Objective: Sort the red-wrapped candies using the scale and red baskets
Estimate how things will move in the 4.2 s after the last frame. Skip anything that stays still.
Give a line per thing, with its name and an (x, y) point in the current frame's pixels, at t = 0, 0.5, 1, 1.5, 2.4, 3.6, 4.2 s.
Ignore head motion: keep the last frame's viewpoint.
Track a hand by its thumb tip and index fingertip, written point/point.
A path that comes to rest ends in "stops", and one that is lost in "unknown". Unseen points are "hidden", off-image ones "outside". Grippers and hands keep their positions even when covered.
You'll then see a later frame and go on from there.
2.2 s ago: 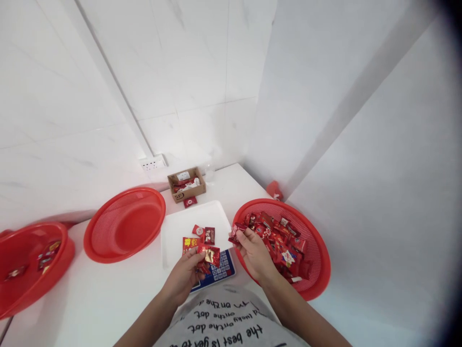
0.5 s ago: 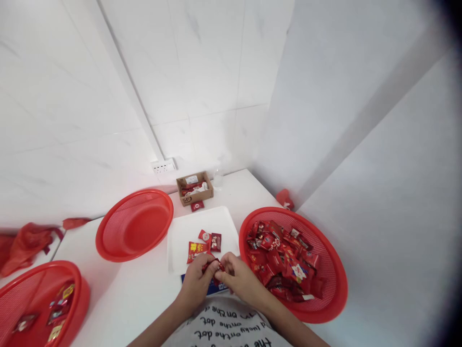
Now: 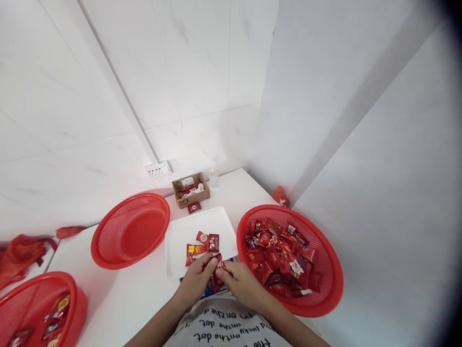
small red candy with white lettering: (219, 261) (221, 265) (225, 254) (217, 241) stops
red candy with gold picture: (219, 282) (223, 287) (209, 278) (198, 268) (210, 271) (217, 242) (217, 242)
left hand: (219, 258)/(217, 270) (223, 267)/(222, 279) (211, 269)/(211, 272) (206, 266)/(203, 259) (210, 262)/(210, 274) (210, 270)/(208, 264) (209, 267)/(207, 263)
right hand: (217, 270)/(224, 285) (221, 259)/(223, 278) (226, 242)/(224, 256) (212, 255)/(208, 267) (208, 269)/(209, 282) (207, 276)/(210, 291) (210, 268)/(211, 283)

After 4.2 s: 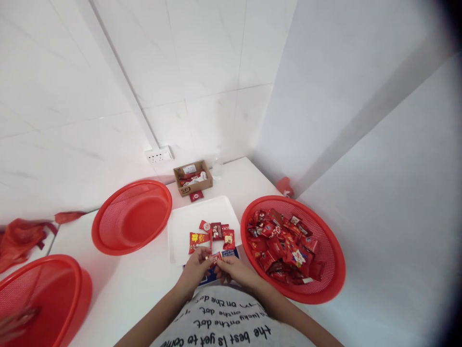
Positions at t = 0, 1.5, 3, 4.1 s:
red and yellow candy packet: (199, 240) (194, 230) (193, 218) (195, 220)
red candy with white round logo: (205, 226) (203, 220) (206, 214) (207, 214)
small red and white candy: (215, 257) hidden hidden (200, 239)
left hand: (214, 256)/(211, 253) (224, 244)/(225, 227) (211, 240)/(209, 221) (145, 247)/(141, 234)
right hand: (215, 258)/(216, 271) (243, 256)/(243, 240) (248, 258)/(249, 241) (255, 264)/(257, 254)

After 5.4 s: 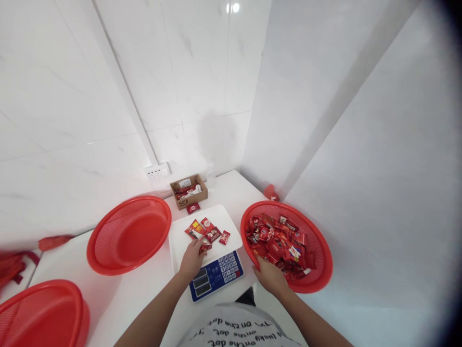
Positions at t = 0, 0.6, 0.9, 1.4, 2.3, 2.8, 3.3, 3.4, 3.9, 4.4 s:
red and yellow candy packet: (195, 229) (195, 229) (195, 229) (195, 229) (176, 226) (140, 239) stops
red candy with white round logo: (206, 224) (206, 224) (206, 224) (206, 224) (206, 224) (206, 224) (219, 221) (219, 222) (221, 226) (188, 224)
dark red candy packet: (213, 234) (213, 234) (213, 234) (213, 234) (213, 234) (213, 234) (224, 235) (224, 235) hidden hidden
red candy with gold picture: (205, 245) (135, 229) stops
small red and white candy: (202, 248) (202, 248) (203, 247) (160, 235) (131, 251) stops
left hand: (204, 251)/(207, 245) (180, 242)/(180, 233) (206, 255)/(210, 251) (162, 238)/(168, 235) (176, 232)/(180, 223) (193, 233)/(188, 221) (230, 236)/(224, 222) (228, 234)/(224, 224) (224, 237)/(225, 232) (191, 227)/(189, 221)

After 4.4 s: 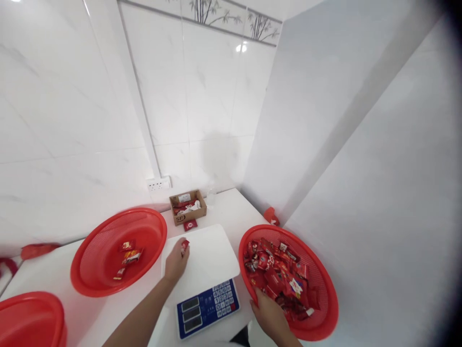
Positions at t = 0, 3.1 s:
red candy with white round logo: (185, 244) (148, 252)
left hand: (187, 247)/(186, 240) (195, 251)/(211, 252)
right hand: (255, 300)/(252, 288) (197, 274)/(191, 260)

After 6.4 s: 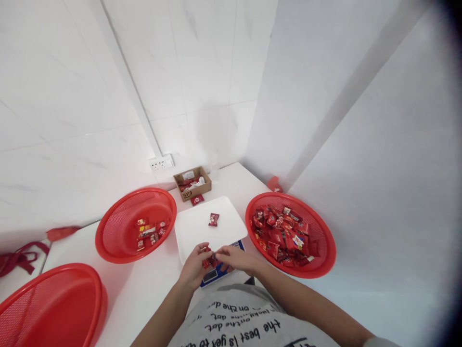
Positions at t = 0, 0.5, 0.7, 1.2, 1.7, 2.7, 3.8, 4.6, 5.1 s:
red candy with dark label: (213, 258) (218, 244) (215, 230) stops
bright orange-red candy: (206, 263) (205, 262) (209, 261) (218, 258) (219, 255) (218, 257) (224, 252) (223, 253) (224, 258)
left hand: (211, 252)/(207, 243) (211, 255)/(206, 245) (210, 251)/(206, 246) (223, 257)/(219, 271) (220, 254)/(217, 266) (221, 250)/(221, 267) (230, 251)/(227, 264) (224, 245)/(224, 262) (223, 255)/(229, 278)
right hand: (216, 253)/(215, 256) (220, 246)/(217, 249) (221, 245)/(219, 242) (220, 257)/(222, 260) (221, 250)/(224, 257) (216, 257)/(218, 267) (218, 254)/(223, 262) (222, 239)/(224, 258) (218, 255)/(224, 275)

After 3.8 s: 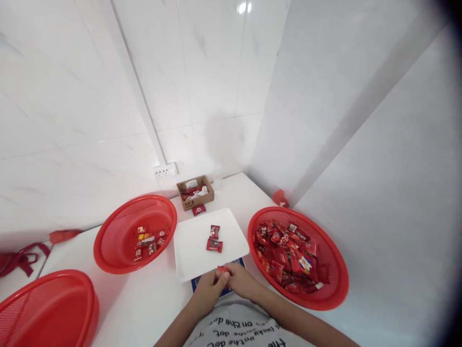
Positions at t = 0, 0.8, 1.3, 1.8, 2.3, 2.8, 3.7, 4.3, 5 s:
bright orange-red candy: (223, 271) (221, 273) (222, 279) (222, 283) (217, 281) (218, 266) (226, 264) (222, 271) (220, 274)
left hand: (229, 271)/(225, 286) (222, 264)/(222, 284) (221, 276)/(226, 303) (224, 284)/(219, 304) (217, 274)/(221, 298) (213, 261)/(216, 288) (227, 255)/(223, 269) (210, 265)/(215, 283) (213, 270)/(216, 278)
right hand: (216, 273)/(221, 282) (220, 257)/(222, 278) (216, 275)/(222, 299) (210, 284)/(207, 304) (215, 266)/(216, 291) (212, 262)/(213, 286) (225, 249)/(226, 270) (214, 270)/(219, 283) (215, 271)/(215, 279)

